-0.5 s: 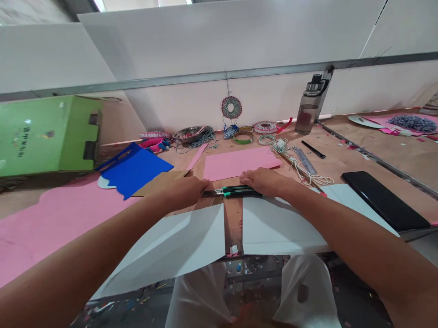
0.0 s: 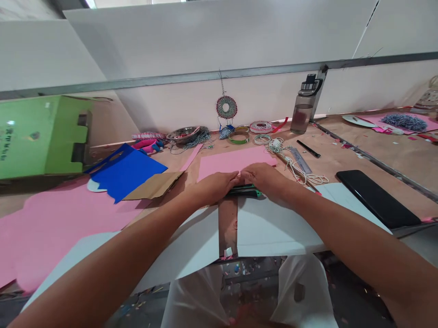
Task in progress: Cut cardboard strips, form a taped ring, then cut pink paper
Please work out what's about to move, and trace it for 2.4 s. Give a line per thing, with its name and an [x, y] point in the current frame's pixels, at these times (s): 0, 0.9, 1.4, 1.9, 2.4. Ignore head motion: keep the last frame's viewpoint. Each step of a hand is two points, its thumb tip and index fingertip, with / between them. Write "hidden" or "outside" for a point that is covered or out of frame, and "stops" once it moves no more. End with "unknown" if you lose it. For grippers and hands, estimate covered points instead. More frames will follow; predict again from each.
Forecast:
green and black utility knife: [245, 190] [278, 150] [274, 164] [276, 166] [278, 169]
folded pink paper sheet: [236, 163] [229, 161] [226, 160] [222, 160] [222, 160]
left hand: [239, 182]/[242, 179] [228, 186]/[237, 178] [247, 187]/[249, 177] [249, 184]/[250, 170] [249, 183]/[251, 170]
right hand: [242, 174]/[243, 181] [282, 158]/[279, 150] [286, 169]/[281, 163] unknown

